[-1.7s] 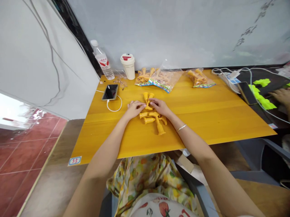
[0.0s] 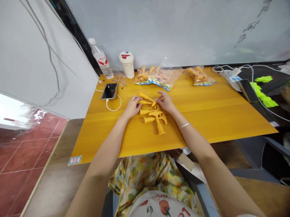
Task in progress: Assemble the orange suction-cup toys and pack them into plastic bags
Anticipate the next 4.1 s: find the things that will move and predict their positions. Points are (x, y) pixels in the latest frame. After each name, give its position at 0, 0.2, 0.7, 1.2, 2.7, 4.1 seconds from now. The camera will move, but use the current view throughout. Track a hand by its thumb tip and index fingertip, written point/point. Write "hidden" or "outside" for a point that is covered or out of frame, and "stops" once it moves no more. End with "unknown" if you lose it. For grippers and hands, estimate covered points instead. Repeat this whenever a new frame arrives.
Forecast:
orange suction-cup toy hammer: (149, 99) (147, 96) (141, 93) stops
orange suction-cup toy hammer: (146, 103) (148, 103) (147, 100) (145, 97) stops
orange suction-cup toy hammer: (148, 112) (148, 112) (148, 112) (150, 112) hidden (147, 104)
orange suction-cup toy hammer: (159, 122) (159, 122) (159, 122) (159, 122) (152, 114) (141, 115)
orange suction-cup toy hammer: (155, 119) (155, 119) (155, 119) (155, 119) (155, 119) (144, 127)
left hand: (141, 104)/(144, 100) (141, 105)/(144, 101) (141, 103)/(142, 99) (148, 111)/(148, 107) (150, 106)/(151, 102) (144, 103)/(145, 99)
right hand: (156, 100)/(157, 93) (155, 99)/(155, 92) (156, 99)/(155, 94) (155, 102)/(154, 97) (155, 102)/(154, 99) (138, 125)/(136, 123)

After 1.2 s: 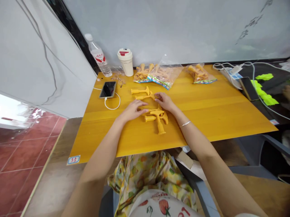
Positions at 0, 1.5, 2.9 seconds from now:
orange suction-cup toy hammer: (150, 110) hidden (147, 102)
orange suction-cup toy hammer: (159, 121) (151, 112) (141, 114)
orange suction-cup toy hammer: (155, 118) (155, 118) (144, 127)
left hand: (147, 110)/(148, 105) (150, 104)/(151, 101) (144, 101)/(145, 98)
right hand: (155, 100)/(154, 96) (155, 100)/(154, 97) (138, 124)/(135, 121)

